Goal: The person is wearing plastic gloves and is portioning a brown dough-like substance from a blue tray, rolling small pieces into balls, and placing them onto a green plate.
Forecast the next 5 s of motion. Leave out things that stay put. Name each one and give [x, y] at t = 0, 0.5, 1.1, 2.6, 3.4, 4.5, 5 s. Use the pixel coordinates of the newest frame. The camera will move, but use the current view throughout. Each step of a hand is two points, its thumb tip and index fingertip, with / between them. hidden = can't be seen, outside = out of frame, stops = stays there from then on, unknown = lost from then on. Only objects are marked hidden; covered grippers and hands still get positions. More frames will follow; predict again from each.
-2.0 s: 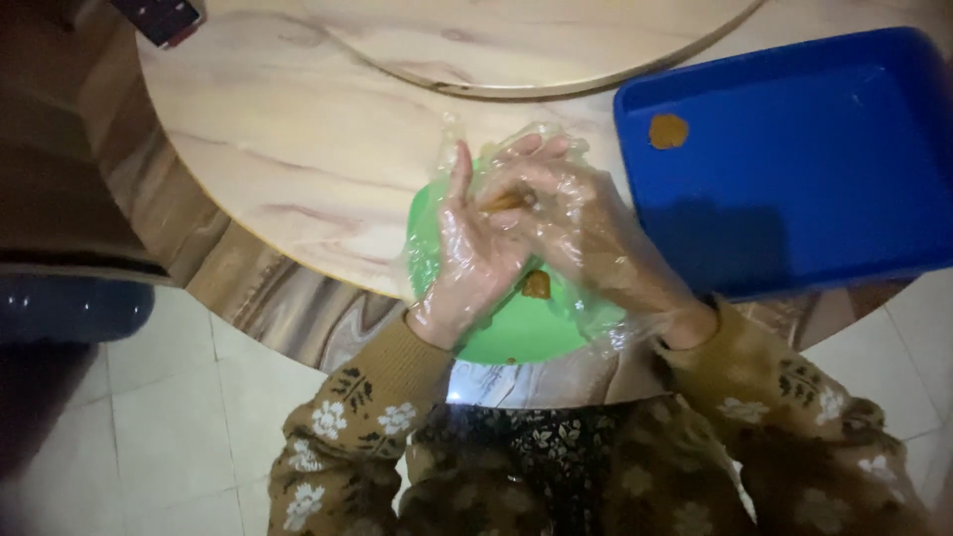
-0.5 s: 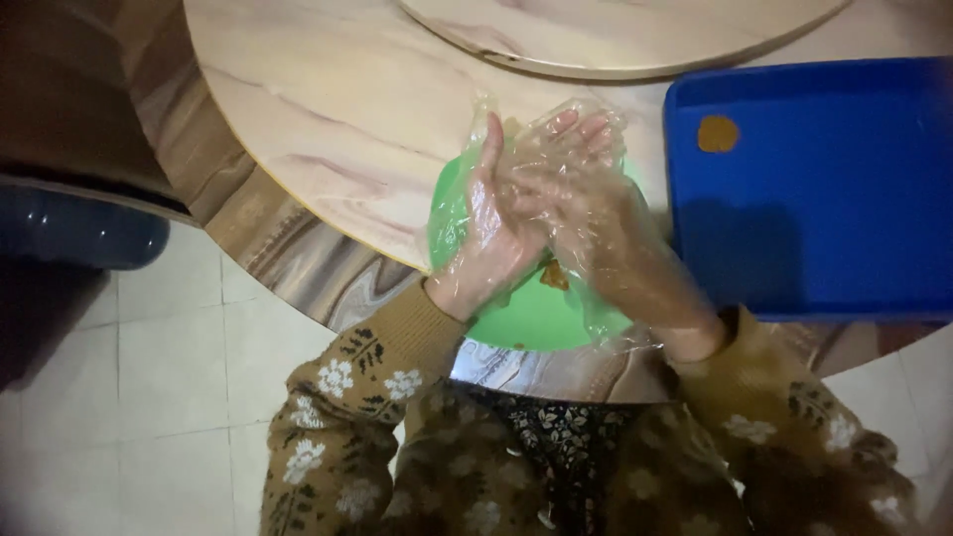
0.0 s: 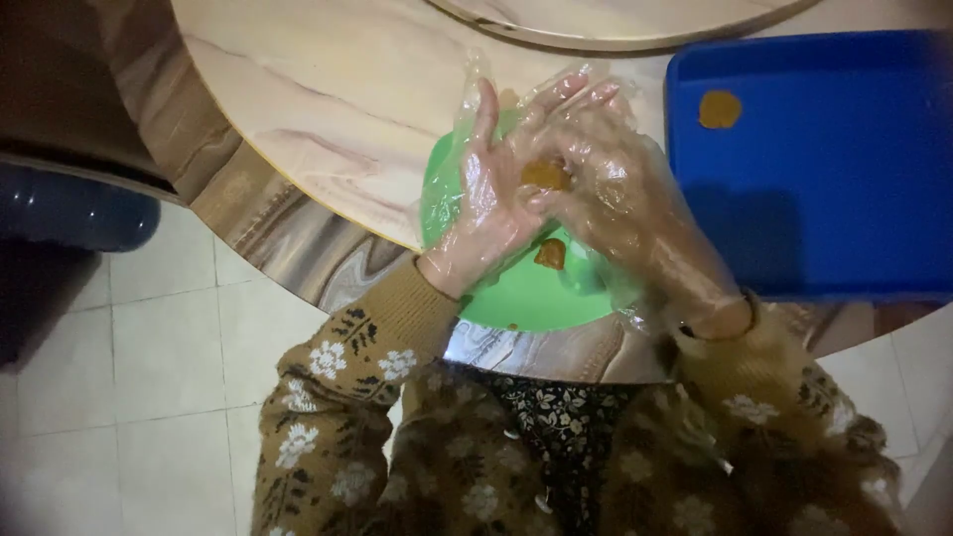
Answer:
brown dough piece: [545, 176] [538, 181] [542, 142] [545, 191] [562, 151] hidden [803, 110]
left hand: [479, 82]/[580, 72] [483, 80]/[581, 76] [485, 82]/[576, 82] [500, 83]/[589, 84] [500, 85]/[583, 86] [503, 87]/[583, 90] [514, 90]/[586, 91]
right hand: [531, 176]/[519, 139] [565, 203]/[546, 168] [580, 224]/[568, 161] [550, 179]/[535, 152] [541, 169]/[532, 153] unknown

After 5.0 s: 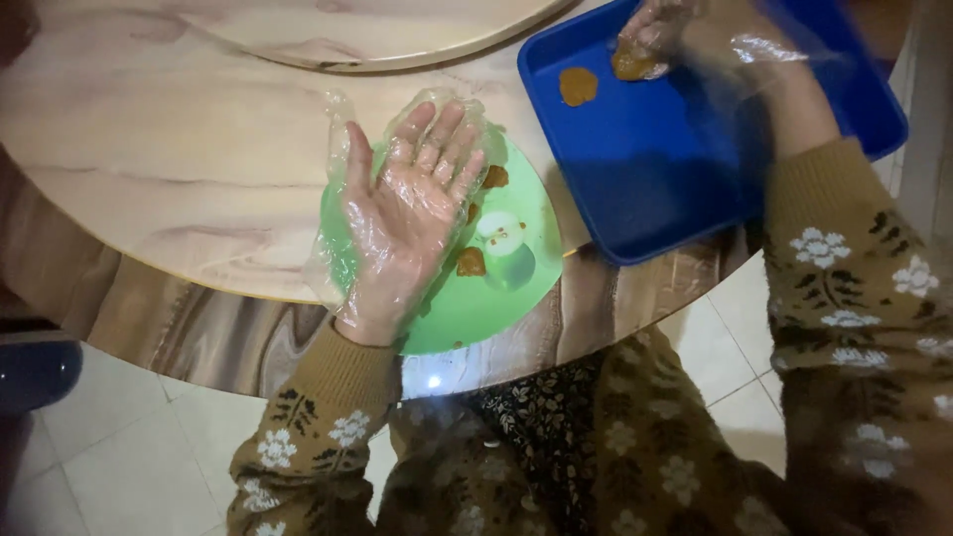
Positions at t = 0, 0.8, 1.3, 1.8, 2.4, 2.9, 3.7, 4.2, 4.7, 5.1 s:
right hand: [641, 30]/[627, 35] [658, 41]/[655, 41] [623, 82]/[630, 50] [619, 79]/[626, 62] [624, 52]/[639, 48] [656, 45]/[655, 44] [647, 82]/[640, 46] [634, 59]/[646, 49] [649, 50]/[647, 42] [636, 61]/[636, 46]

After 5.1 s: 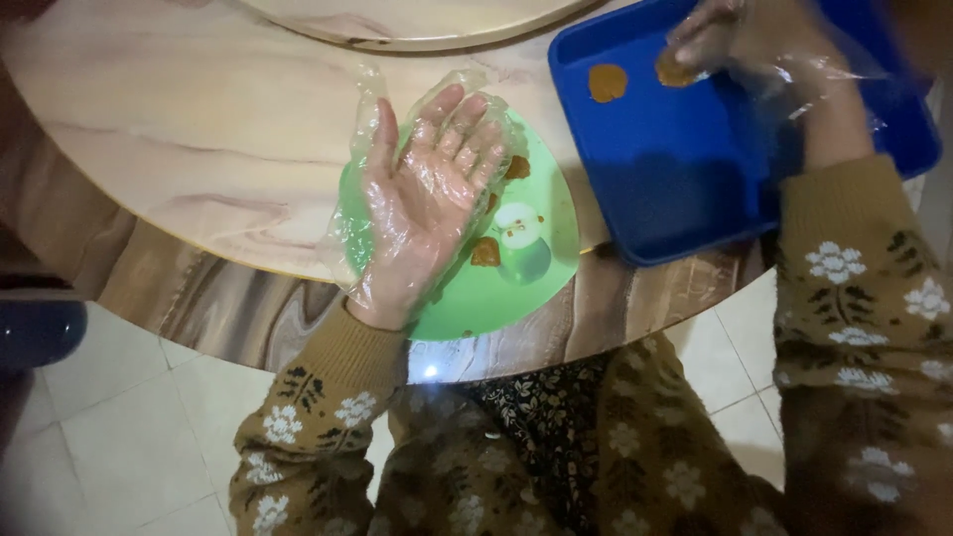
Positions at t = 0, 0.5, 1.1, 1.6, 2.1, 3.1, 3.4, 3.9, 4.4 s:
left hand: [383, 104]/[453, 91] [380, 101]/[453, 90] [382, 101]/[452, 84] [384, 100]/[450, 84] [336, 94]/[402, 67] [331, 104]/[397, 73] [397, 111]/[417, 149] [400, 124]/[458, 119] [403, 118]/[480, 107]
right hand: [674, 59]/[675, 43] [668, 65]/[657, 48] [679, 52]/[666, 40] [666, 84]/[656, 39] unknown

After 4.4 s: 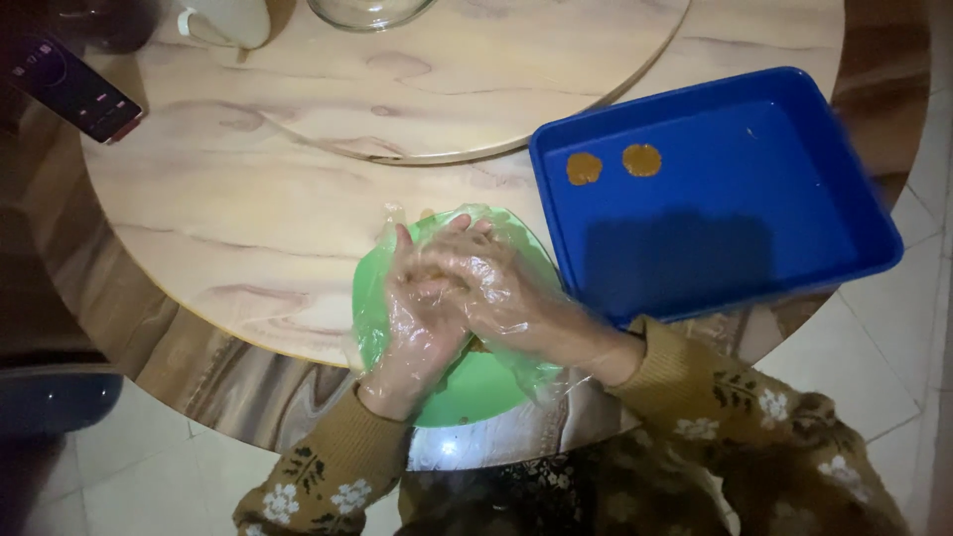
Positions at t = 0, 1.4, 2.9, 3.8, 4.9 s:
brown dough piece: [427, 277] [418, 256] [435, 268] [429, 291] [436, 282]
left hand: [397, 229]/[463, 218] [379, 228]/[438, 209] [389, 232]/[423, 246] [366, 230]/[444, 206] [385, 231]/[443, 213]
right hand: [489, 250]/[484, 224] [432, 283]/[406, 251] [409, 294]/[403, 252] [422, 307]/[405, 289] [420, 281]/[410, 249]

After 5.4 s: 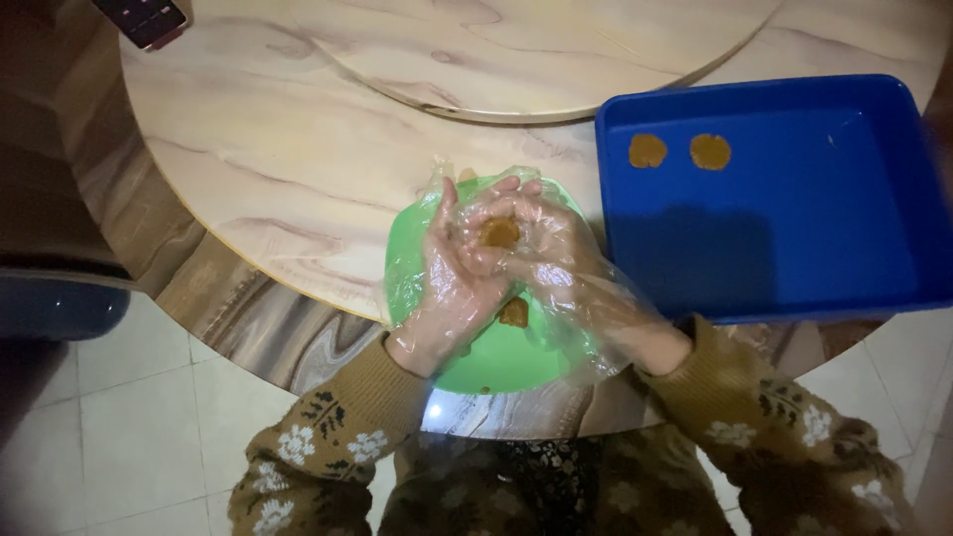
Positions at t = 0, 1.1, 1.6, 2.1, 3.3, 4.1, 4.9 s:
brown dough piece: [500, 232] [494, 224] [499, 226] [494, 259] hidden hidden [500, 270]
left hand: [448, 180]/[517, 175] [460, 180]/[510, 193] [446, 177]/[522, 180] [457, 178]/[523, 180] [449, 183]/[509, 174] [423, 176]/[520, 154] [432, 186]/[512, 172]
right hand: [470, 259]/[472, 210] [470, 264]/[474, 190] [470, 265]/[472, 217] [481, 221]/[472, 225] [493, 240]/[468, 204] [484, 249]/[473, 221] [488, 256]/[469, 237]

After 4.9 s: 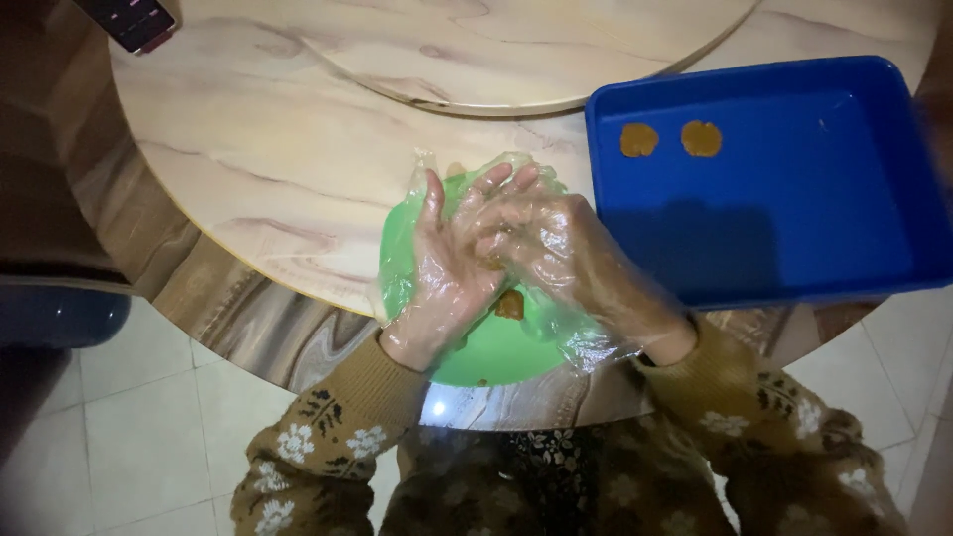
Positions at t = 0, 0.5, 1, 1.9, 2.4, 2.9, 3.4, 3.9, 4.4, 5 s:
brown dough piece: [493, 259] [474, 236] [475, 239] [484, 218] [477, 235] [478, 248] [460, 247] [461, 243] [453, 252] [465, 239]
left hand: [423, 178]/[503, 162] [430, 175]/[506, 161] [432, 173]/[508, 165] [433, 171]/[505, 166] [437, 170]/[503, 170] [435, 179]/[501, 173] [403, 174]/[490, 158] [395, 167]/[505, 131] [407, 161]/[512, 135] [411, 159]/[515, 143]
right hand: [479, 244]/[459, 227] [457, 260]/[449, 205] [457, 226]/[455, 214] [452, 239]/[454, 211] [469, 231]/[464, 216] [468, 224]/[467, 215] [474, 216]/[469, 214] [668, 314]/[516, 182] [488, 269]/[478, 231] [480, 238]/[458, 205]

